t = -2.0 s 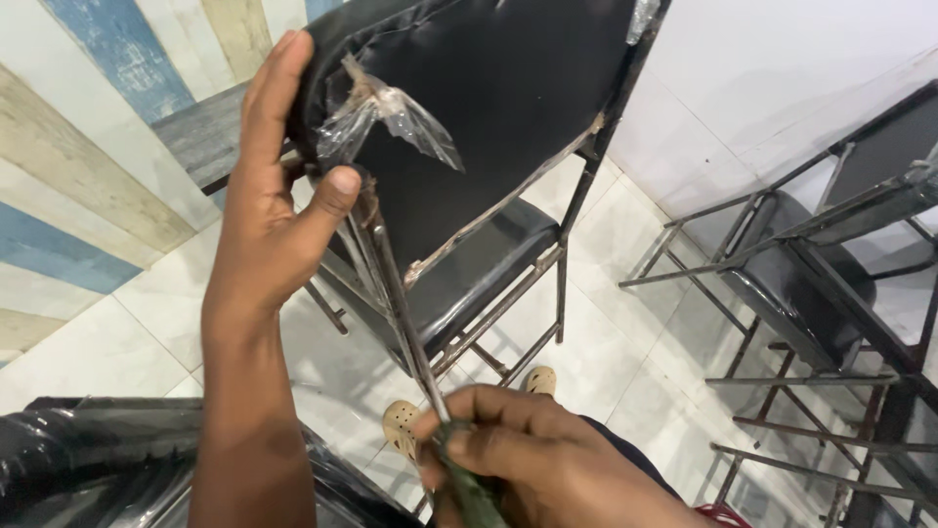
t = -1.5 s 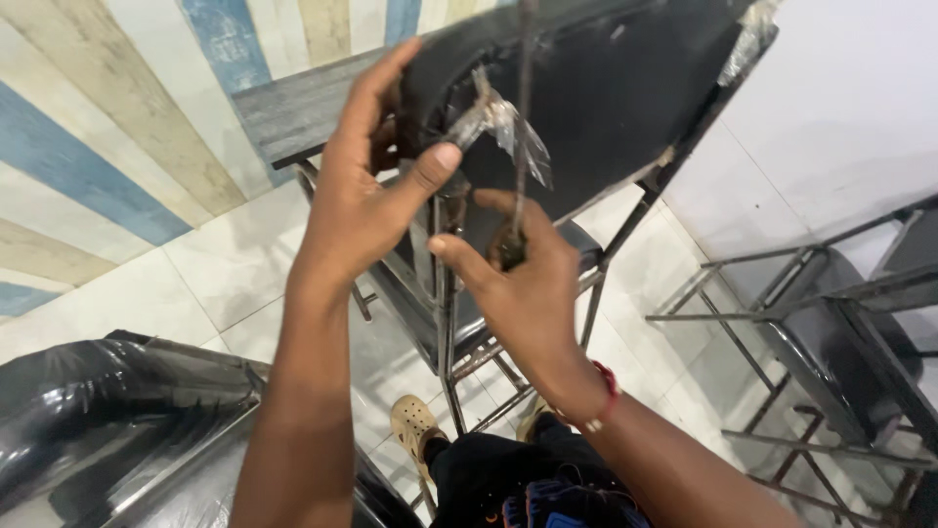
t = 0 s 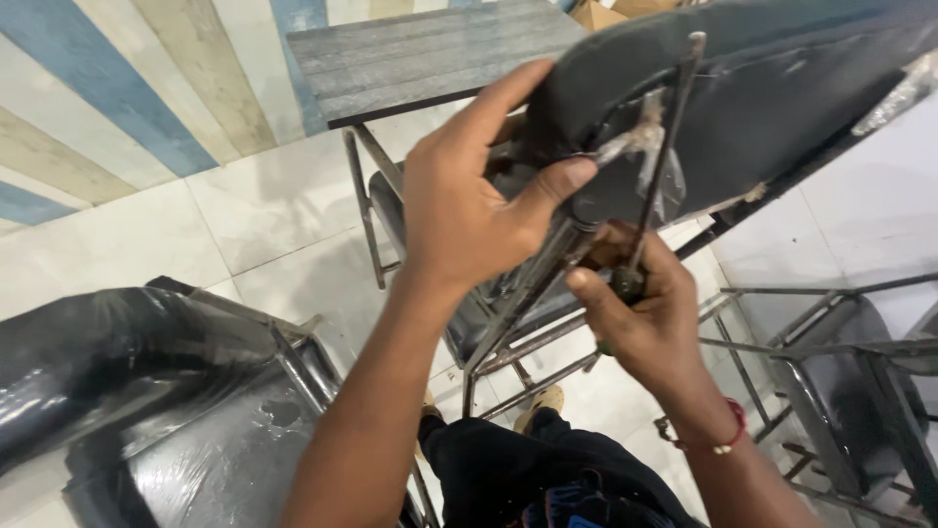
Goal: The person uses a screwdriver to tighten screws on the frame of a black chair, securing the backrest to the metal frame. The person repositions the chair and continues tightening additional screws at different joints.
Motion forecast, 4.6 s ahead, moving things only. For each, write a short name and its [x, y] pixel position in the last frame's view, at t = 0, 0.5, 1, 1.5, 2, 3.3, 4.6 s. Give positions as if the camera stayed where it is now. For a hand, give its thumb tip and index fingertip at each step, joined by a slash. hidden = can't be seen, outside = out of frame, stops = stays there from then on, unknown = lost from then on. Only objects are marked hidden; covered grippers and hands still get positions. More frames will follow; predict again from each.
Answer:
green-handled screwdriver: [649, 213] [653, 209] [651, 208] [657, 213] [648, 204] [604, 350] [603, 339]
black padded metal-frame chair: [660, 173] [653, 179] [650, 182] [649, 184] [629, 177] [621, 198] [606, 198]
left hand: [595, 170]/[542, 76] [605, 177]/[547, 79] [609, 181]/[550, 81] [557, 150]/[550, 96] [536, 138]/[544, 105] [569, 173]/[527, 47] [558, 155]/[517, 41]
right hand: [572, 275]/[581, 239] [579, 274]/[581, 260] [574, 267]/[581, 248] [572, 272]/[577, 258] [553, 251]/[572, 246] [610, 412]/[627, 362] [615, 404]/[619, 350]

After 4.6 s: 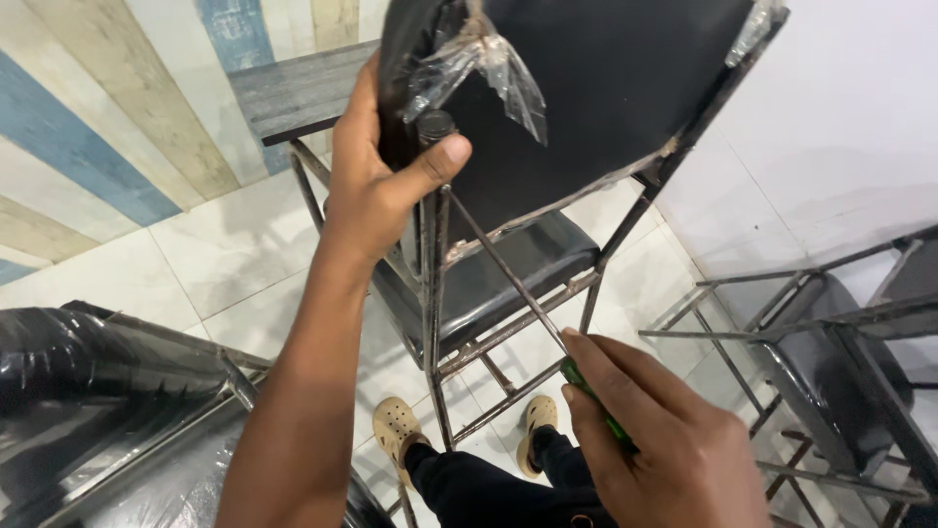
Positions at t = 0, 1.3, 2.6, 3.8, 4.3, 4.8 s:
green-handled screwdriver: [548, 326] [545, 270] [534, 297] [543, 313] [518, 341] [512, 349]
left hand: [468, 145]/[415, 40] [449, 119]/[401, 48] [452, 122]/[401, 56] [438, 129]/[390, 57] [446, 141]/[393, 72] [437, 150]/[389, 77]
right hand: [568, 391]/[565, 335] [595, 348]/[579, 261] [562, 351]/[550, 324] [559, 356]/[585, 344] [557, 352]/[536, 387] [553, 352]/[509, 386]

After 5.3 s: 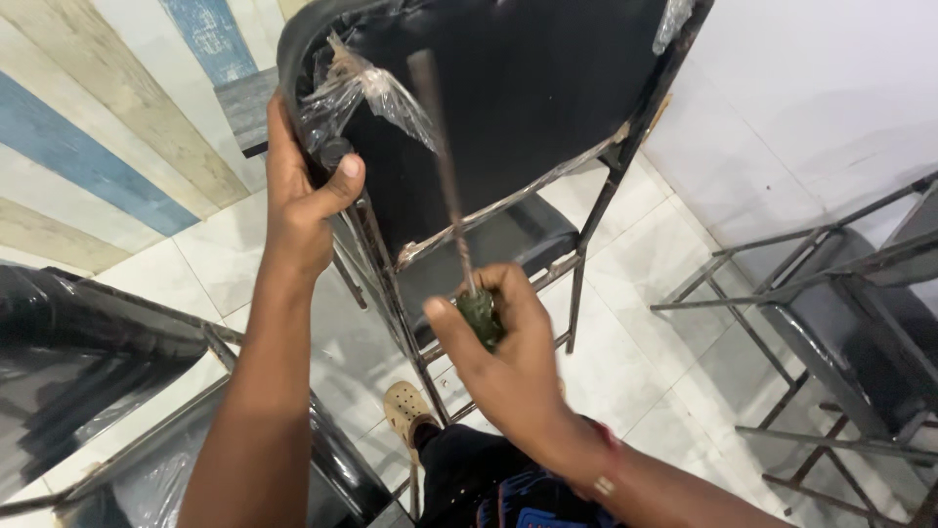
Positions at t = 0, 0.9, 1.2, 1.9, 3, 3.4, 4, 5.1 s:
green-handled screwdriver: [460, 242] [360, 210] [357, 192] [348, 76] [386, 151] [385, 172] [391, 199] [450, 400]
black padded metal-frame chair: [476, 183] [492, 185] [486, 174] [488, 148] [477, 151] [478, 152] [476, 171] [465, 205]
silver screw: hidden hidden hidden hidden outside outside outside [189, 363]
left hand: [364, 158]/[313, 72] [371, 181]/[311, 85] [371, 189]/[298, 90] [190, 159]/[259, 104] [279, 219]/[310, 198] [278, 234]/[312, 206] [281, 241]/[312, 213] [227, 390]/[227, 390]
right hand: [432, 305]/[458, 306] [366, 236]/[381, 220] [365, 227]/[382, 220] [367, 106]/outside [405, 176]/[398, 95] [421, 199]/[415, 120] [432, 223]/[424, 149] [405, 419]/[430, 386]

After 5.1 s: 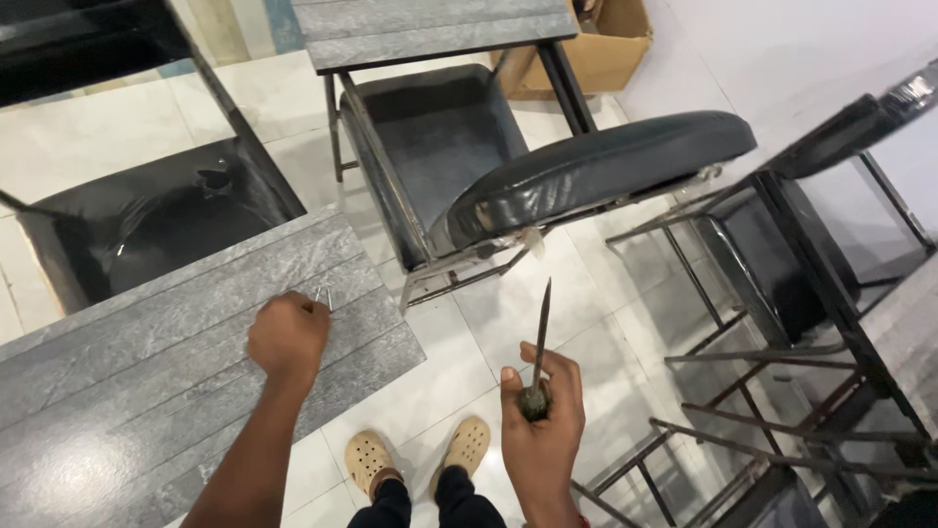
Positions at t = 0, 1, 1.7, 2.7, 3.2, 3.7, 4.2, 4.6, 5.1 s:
green-handled screwdriver: [538, 364] [535, 367] [536, 372] [523, 356] [539, 353] [548, 324] [544, 322] [536, 348] [532, 329]
black padded metal-frame chair: [535, 183] [535, 183] [535, 183] [535, 183] [502, 212] [506, 220] [527, 228] [535, 236] [530, 245]
silver screw: [317, 298] [535, 362] [495, 345] [454, 324] [472, 318] [474, 302] [463, 297] stops
left hand: [312, 312]/[310, 312] [439, 337]/[408, 296] [336, 223]/[286, 185] [238, 276]/[265, 252] [466, 308]/[456, 199] [466, 296]/[466, 203] [456, 292]/[467, 206] stops
right hand: [505, 372]/[522, 351] [500, 363]/[490, 360] [492, 359]/[489, 355] [467, 344]/[477, 335] [477, 326]/[482, 325] [483, 310]/[487, 309] [483, 306]/[486, 309] [483, 311]/[489, 315] [511, 300]/[504, 314]

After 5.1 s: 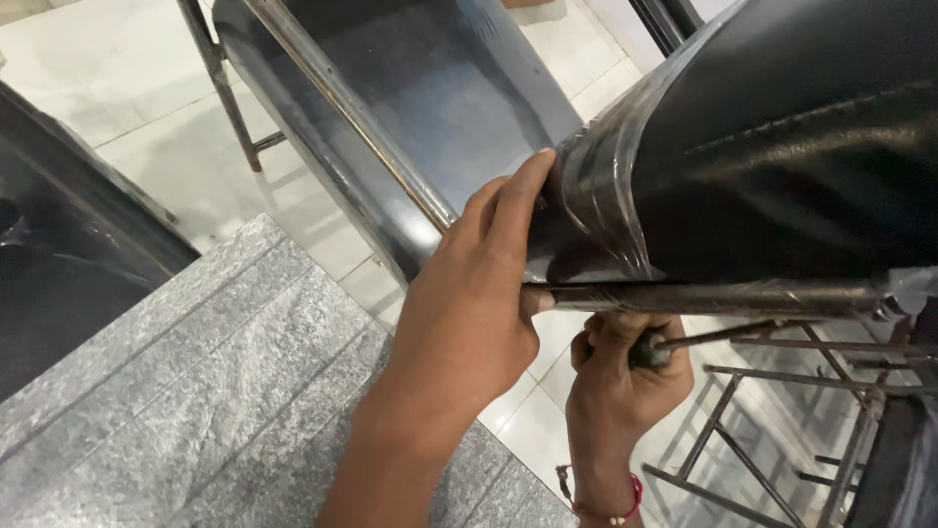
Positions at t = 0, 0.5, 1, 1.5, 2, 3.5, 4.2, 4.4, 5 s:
green-handled screwdriver: [682, 342] [673, 363] [671, 344] [650, 341] [664, 356] [655, 336] [672, 327] [659, 313] [624, 326]
black padded metal-frame chair: [630, 198] [627, 194] [595, 167] [597, 175] [585, 165] [539, 150] [513, 144] [515, 145] [535, 163]
left hand: [530, 306]/[546, 150] [522, 301]/[544, 156] [544, 301]/[561, 162] [545, 293]/[555, 158] [534, 294]/[549, 154] [539, 294]/[557, 155] [542, 291]/[562, 157] [541, 290]/[559, 160] [551, 298]/[560, 168]
right hand: [632, 300]/[613, 320] [594, 318]/[571, 340] [575, 323]/[575, 325] [579, 317]/[571, 314] [581, 321]/[557, 325] [576, 319]/[578, 296] [607, 325]/[590, 306] [591, 311]/[579, 307] [591, 337]/[577, 317]

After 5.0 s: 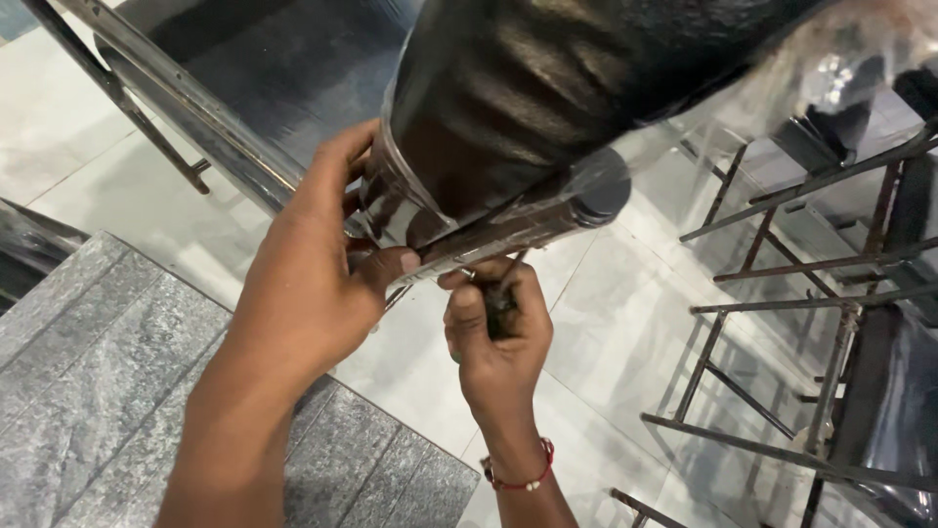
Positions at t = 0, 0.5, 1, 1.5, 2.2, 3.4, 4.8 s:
green-handled screwdriver: [509, 276] [524, 286] [530, 291] [538, 317] [539, 311] [509, 283] [521, 275]
black padded metal-frame chair: [454, 139] [461, 148] [482, 148] [494, 171] [494, 169] [455, 146] [494, 136]
silver screw: [467, 273] [472, 277] [498, 269] hidden hidden hidden hidden
left hand: [420, 260]/[389, 127] [385, 272]/[369, 130] [419, 268]/[361, 152] [438, 290]/[375, 171] [443, 287]/[378, 176] [440, 262]/[356, 154] [475, 290]/[422, 132]
right hand: [469, 292]/[469, 277] [470, 283]/[476, 279] [504, 279]/[492, 285] [496, 291]/[512, 285] [522, 295]/[510, 284] [479, 262]/[478, 271] [484, 263]/[491, 260]

